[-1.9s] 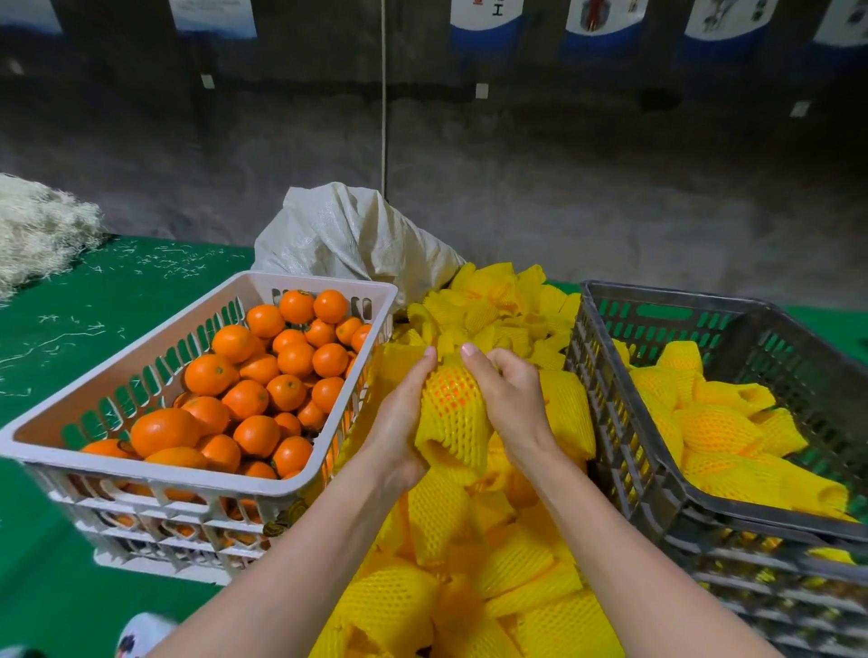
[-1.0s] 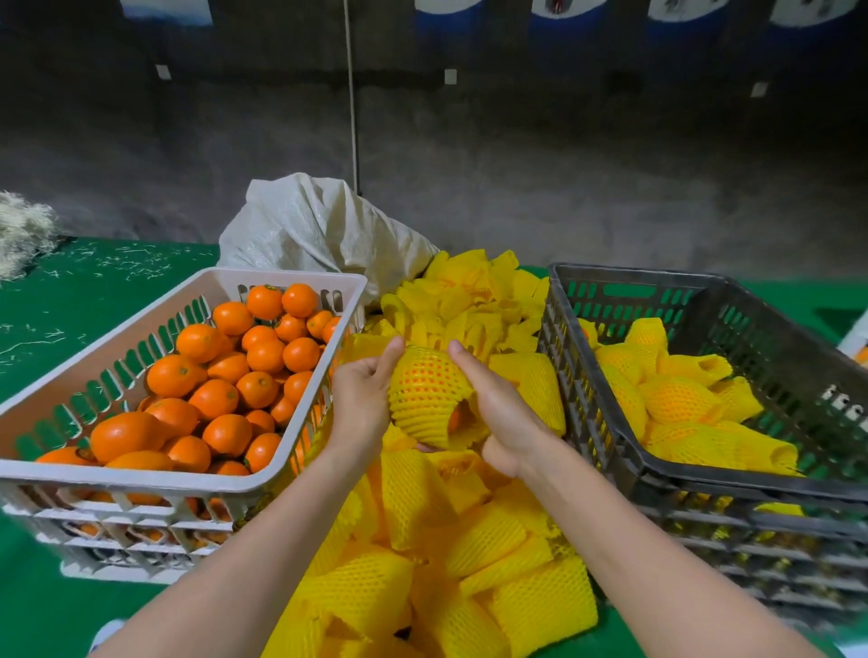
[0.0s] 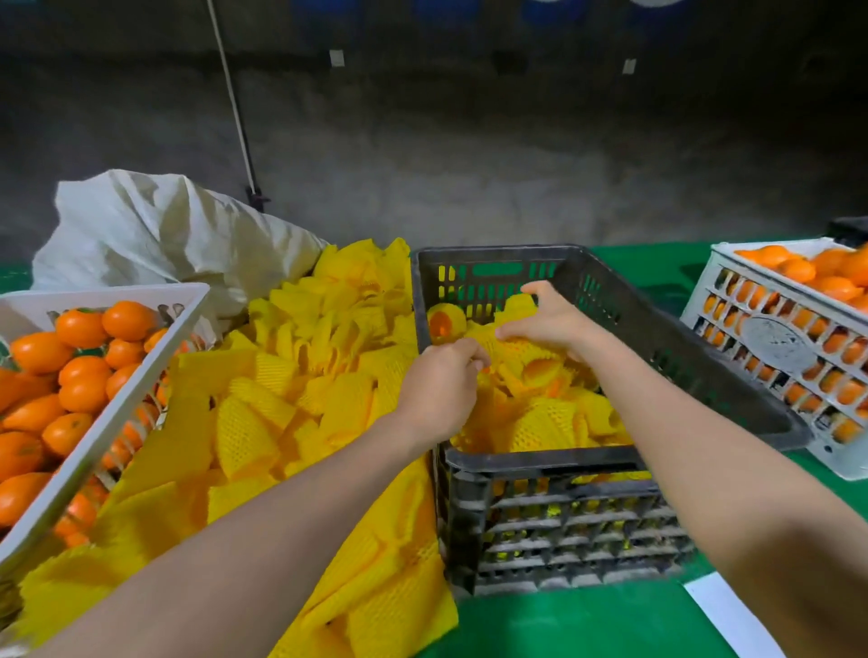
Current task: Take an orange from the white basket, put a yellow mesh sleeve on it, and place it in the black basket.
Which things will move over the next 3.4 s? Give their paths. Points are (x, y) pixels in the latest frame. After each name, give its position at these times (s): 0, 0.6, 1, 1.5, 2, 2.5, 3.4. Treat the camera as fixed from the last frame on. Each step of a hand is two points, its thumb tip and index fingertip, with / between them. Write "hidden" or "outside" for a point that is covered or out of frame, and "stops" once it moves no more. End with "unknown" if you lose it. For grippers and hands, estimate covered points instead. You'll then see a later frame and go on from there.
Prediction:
orange: (523, 330) (504, 348) (490, 361) stops
yellow mesh sleeve: (523, 335) (505, 346) (494, 353) stops
orange: (41, 353) (41, 353) (41, 353) (41, 353) (41, 353) outside outside
yellow mesh sleeve: hidden hidden (386, 508) (214, 413) (12, 435) outside outside
left hand: (471, 351)/(483, 356) (368, 338)/(386, 331) (257, 410)/(268, 408) (198, 414)/(209, 408) (27, 419)/(17, 394) outside outside/(19, 332)
right hand: (492, 330)/(521, 287) (395, 313)/(403, 288) (380, 496)/(373, 473) (245, 411)/(255, 376) (15, 406)/(39, 393) outside outside

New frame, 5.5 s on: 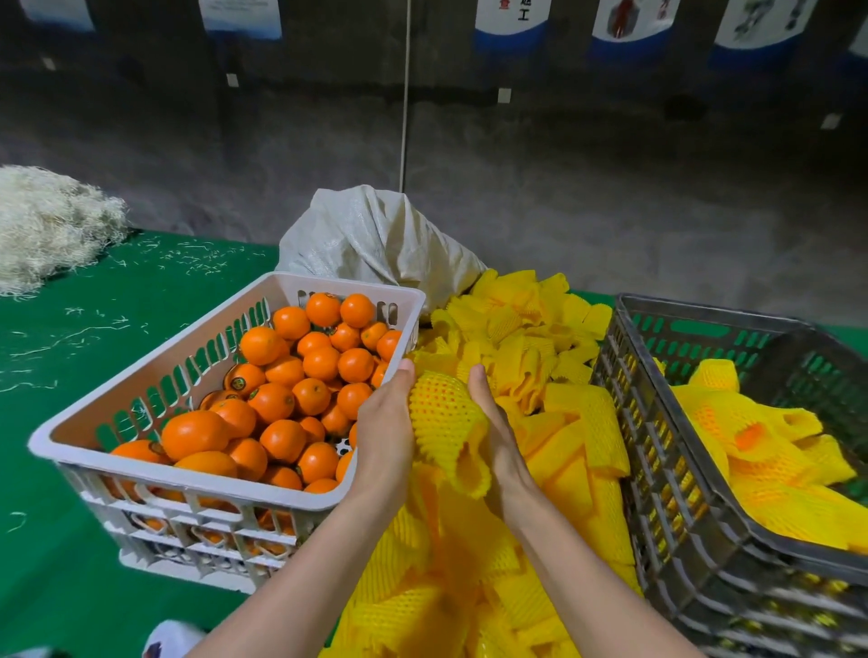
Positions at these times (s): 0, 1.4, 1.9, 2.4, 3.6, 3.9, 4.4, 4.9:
orange: (439, 411) (478, 426) (503, 415) (842, 374) outside hidden hidden hidden
yellow mesh sleeve: (448, 427) (474, 431) (499, 419) (804, 376) outside stops
yellow mesh sleeve: hidden hidden hidden hidden (473, 522) (464, 469) (379, 392) (304, 416)
right hand: (467, 362)/(423, 390) (496, 370)/(480, 391) (479, 396)/(476, 364) (705, 350)/(742, 314) (473, 508)/(487, 481) (483, 455)/(476, 419) (366, 380)/(392, 366) (307, 370)/(312, 372)

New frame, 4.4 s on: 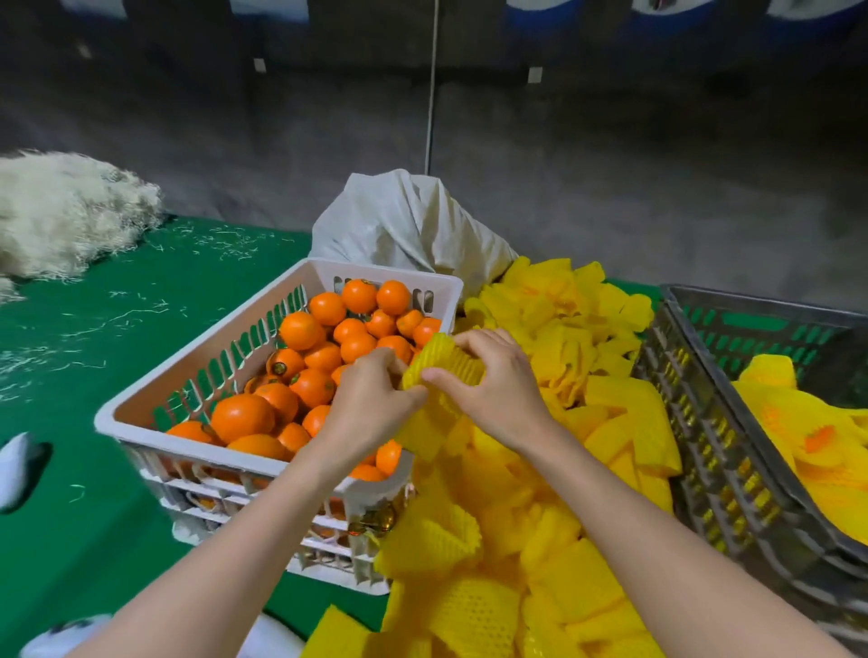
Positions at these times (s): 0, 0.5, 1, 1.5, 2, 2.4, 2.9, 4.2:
orange: (301, 331) (302, 326) (320, 323) (412, 326) (496, 391) (527, 395) (526, 412) (546, 438)
yellow mesh sleeve: (434, 383) (360, 409) (349, 411) (398, 412) (518, 464) (543, 450) (523, 439) (540, 429)
left hand: (422, 384)/(401, 384) (301, 336)/(306, 320) (328, 335)/(313, 306) (404, 305)/(428, 307) (498, 368)/(507, 351) (558, 413)/(524, 373) (492, 365)/(519, 368) (514, 365)/(502, 430)
right hand: (422, 370)/(447, 356) (356, 358)/(360, 360) (354, 358)/(361, 364) (409, 348)/(399, 342) (533, 392)/(526, 408) (588, 372)/(587, 393) (581, 370)/(577, 386) (561, 388)/(538, 400)

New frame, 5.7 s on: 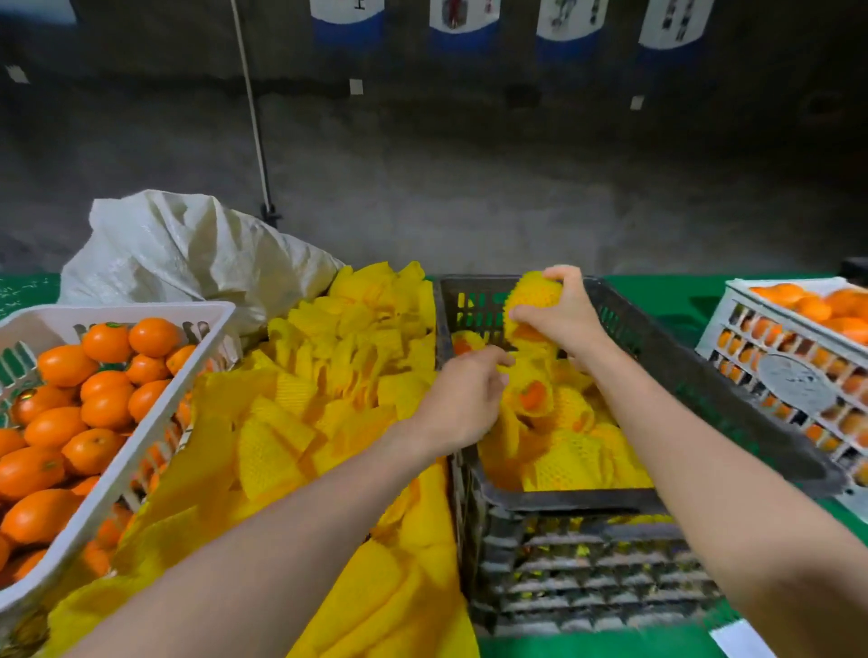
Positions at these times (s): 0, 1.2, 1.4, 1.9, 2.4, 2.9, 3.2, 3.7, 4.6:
orange: (534, 307) (538, 342) stops
yellow mesh sleeve: (533, 307) (538, 340) stops
orange: (57, 427) (57, 427) (57, 427) (57, 427) (57, 427) (57, 427) (30, 470) (40, 463) (167, 408)
yellow mesh sleeve: hidden (263, 451) (267, 446) (183, 389) outside (5, 514) outside (6, 517) (184, 492)
left hand: (500, 371)/(506, 358) (188, 424)/(209, 409) (139, 430)/(156, 421) (155, 424)/(137, 361) outside (8, 488)/(18, 448) outside/(16, 434) (26, 473)/(37, 433) (152, 408)/(154, 375)
right hand: (511, 310)/(540, 273) (298, 484)/(295, 475) (292, 504)/(280, 486) (191, 387)/(224, 384) outside/(26, 461) (14, 466)/(45, 452) (18, 456)/(35, 435) (25, 462)/(40, 441) (183, 422)/(148, 436)

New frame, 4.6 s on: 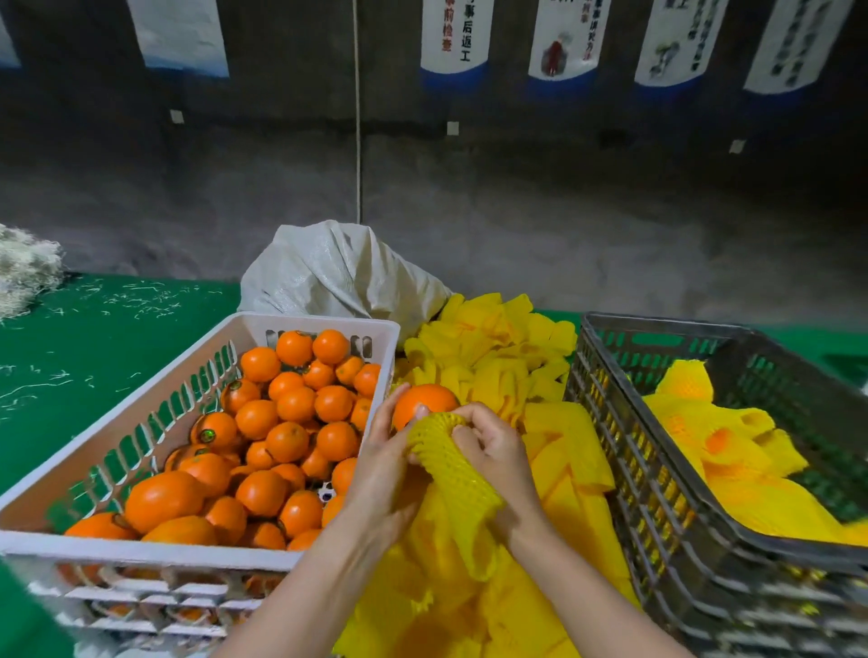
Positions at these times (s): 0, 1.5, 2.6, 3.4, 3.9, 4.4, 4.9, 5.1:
orange: (425, 411) (509, 462) (534, 448) (554, 426) (695, 355) (653, 382) stops
yellow mesh sleeve: (458, 486) (514, 467) (533, 442) (552, 424) (693, 355) (654, 380) stops
left hand: (431, 410)/(419, 381) (460, 388)/(468, 419) (490, 388)/(513, 431) (509, 384)/(536, 400) (695, 411)/(698, 410) (687, 414)/(691, 413) (493, 414)/(513, 397) (462, 425)/(473, 417)
right hand: (451, 425)/(436, 434) (533, 413)/(484, 433) (551, 401)/(522, 412) (522, 440)/(545, 378) (673, 364)/(694, 326) (639, 378)/(645, 337) (553, 420)/(549, 398) (566, 435)/(566, 415)

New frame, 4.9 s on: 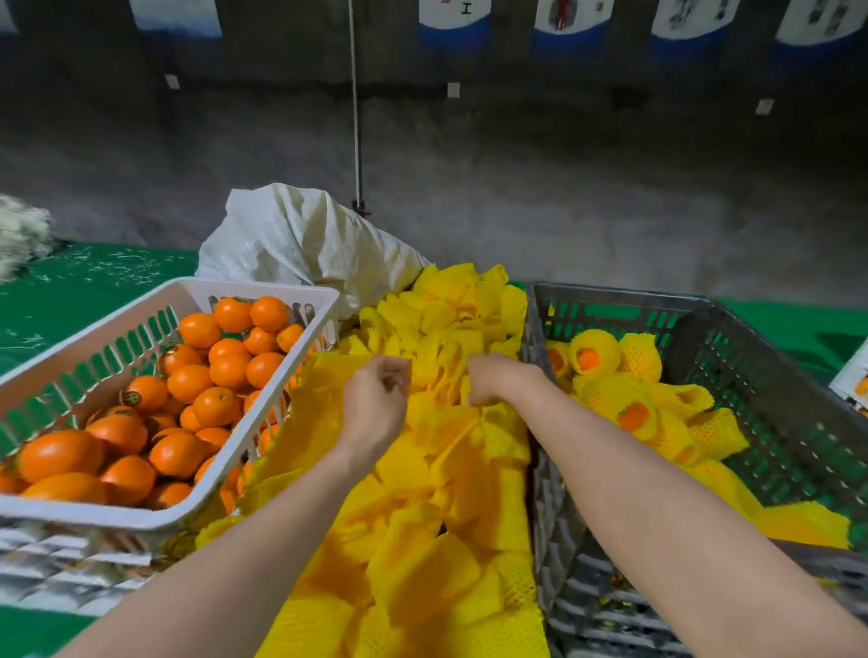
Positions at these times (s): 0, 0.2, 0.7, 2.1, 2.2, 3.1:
orange: (117, 434) (117, 434) (117, 434) (115, 437) (111, 435) (310, 396)
yellow mesh sleeve: hidden (489, 399) (359, 416) (147, 431) (163, 435) (326, 460)
left hand: (386, 382)/(410, 366) (350, 393)/(364, 385) (365, 423)/(367, 402) (105, 453)/(105, 427) (130, 418)/(115, 408) (295, 387)/(318, 370)
right hand: (466, 392)/(472, 370) (484, 408)/(491, 388) (367, 397)/(367, 381) (177, 396)/(189, 401) (193, 385)/(213, 396) (317, 406)/(312, 410)

